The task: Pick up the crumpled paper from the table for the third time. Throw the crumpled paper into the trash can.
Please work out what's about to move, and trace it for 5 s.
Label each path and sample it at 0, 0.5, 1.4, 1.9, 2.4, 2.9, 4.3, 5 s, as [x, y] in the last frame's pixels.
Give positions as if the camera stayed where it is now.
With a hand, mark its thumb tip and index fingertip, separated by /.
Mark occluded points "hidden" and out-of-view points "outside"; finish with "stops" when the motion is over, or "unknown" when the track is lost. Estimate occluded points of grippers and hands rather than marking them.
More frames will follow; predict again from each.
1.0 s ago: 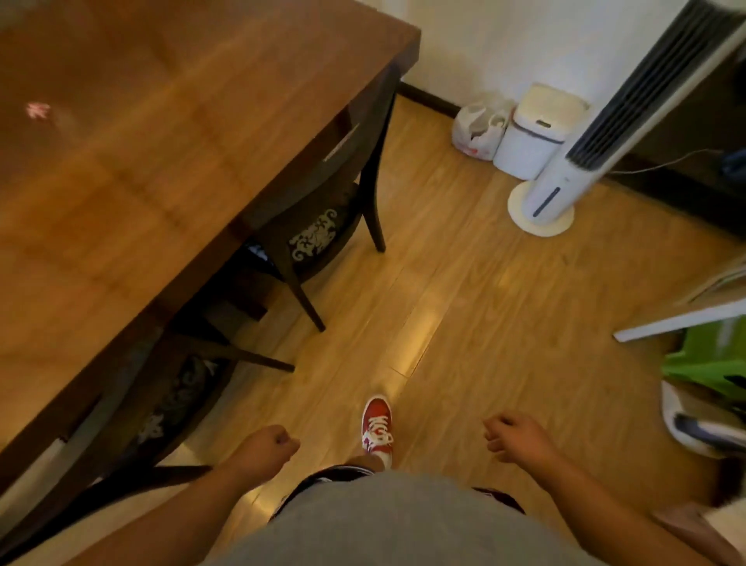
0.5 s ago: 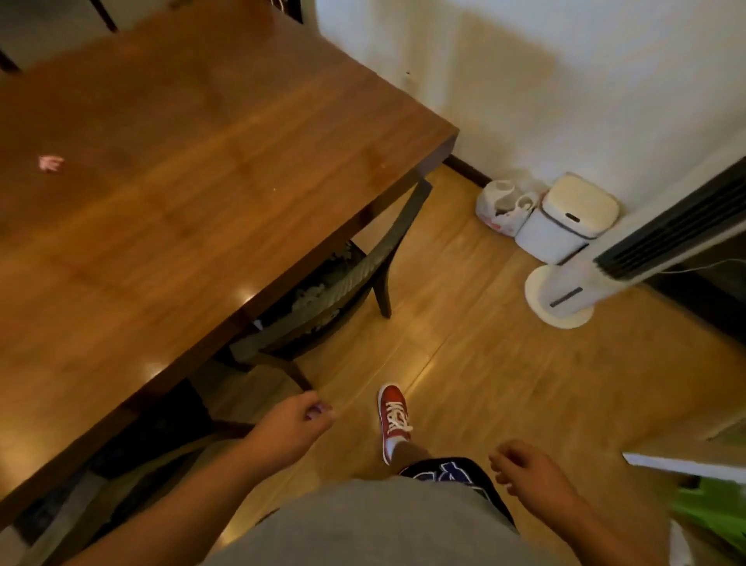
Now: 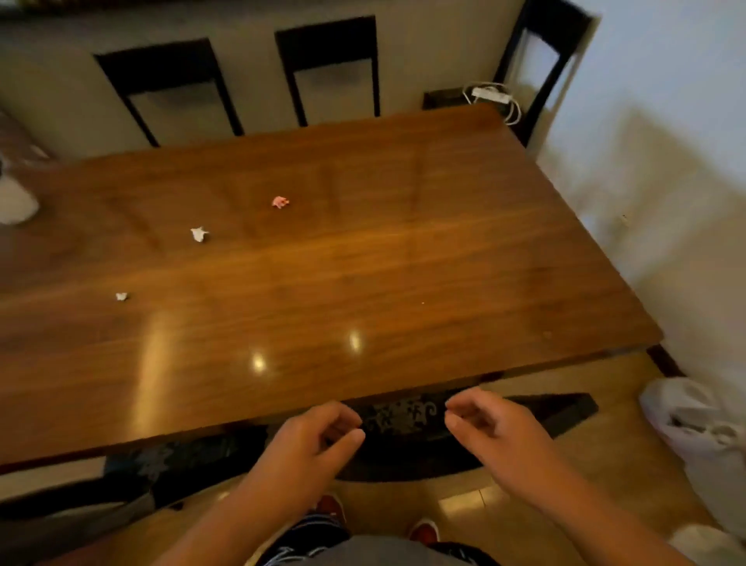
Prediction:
pink crumpled paper: [280, 202] [280, 202] [280, 202] [279, 211] [275, 226] [262, 261] outside outside
larger white crumpled paper: [199, 235] [199, 235] [199, 235] [199, 235] [207, 235] [198, 253] outside outside
left hand: [362, 433]/[366, 427] [223, 301]/[208, 290] [137, 283]/[133, 288] [206, 234]/[195, 232] [206, 237]/[205, 223] [200, 247]/[205, 248] outside unknown
right hand: [446, 417]/[440, 409] [288, 280]/[290, 268] [259, 214]/[270, 193] [266, 217]/[272, 203] [266, 224]/[268, 219] [262, 252]/[253, 252] outside outside

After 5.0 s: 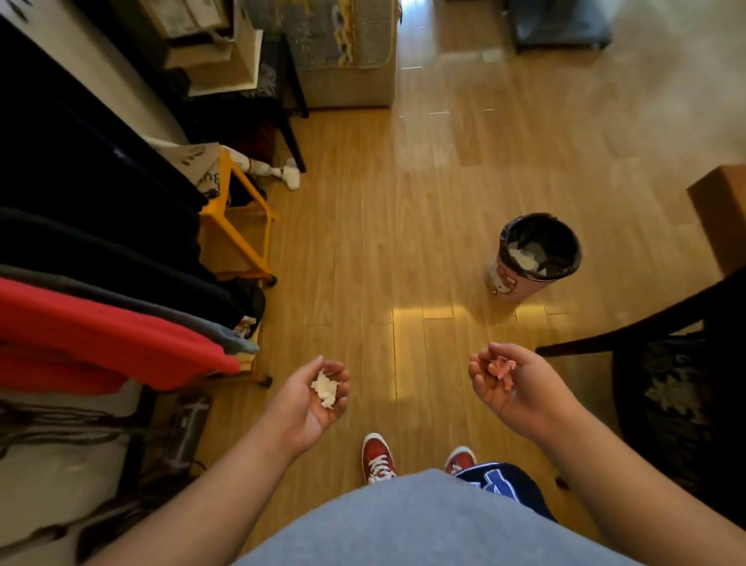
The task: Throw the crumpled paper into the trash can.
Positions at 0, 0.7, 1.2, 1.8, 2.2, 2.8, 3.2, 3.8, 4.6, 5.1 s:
pink crumpled paper: [501, 370] [526, 187] [508, 65] [607, 69] [671, 29] outside outside outside hidden hidden
larger white crumpled paper: [325, 389] [399, 172] [395, 86] outside outside outside outside outside outside outside
left hand: [323, 359]/[341, 370] [395, 158]/[411, 159] [394, 78]/[405, 79] outside outside outside outside outside outside outside
right hand: [485, 347]/[482, 355] [513, 179]/[508, 183] [501, 65]/[498, 60] [607, 68]/[601, 62] [670, 29]/[666, 21] outside outside outside outside outside

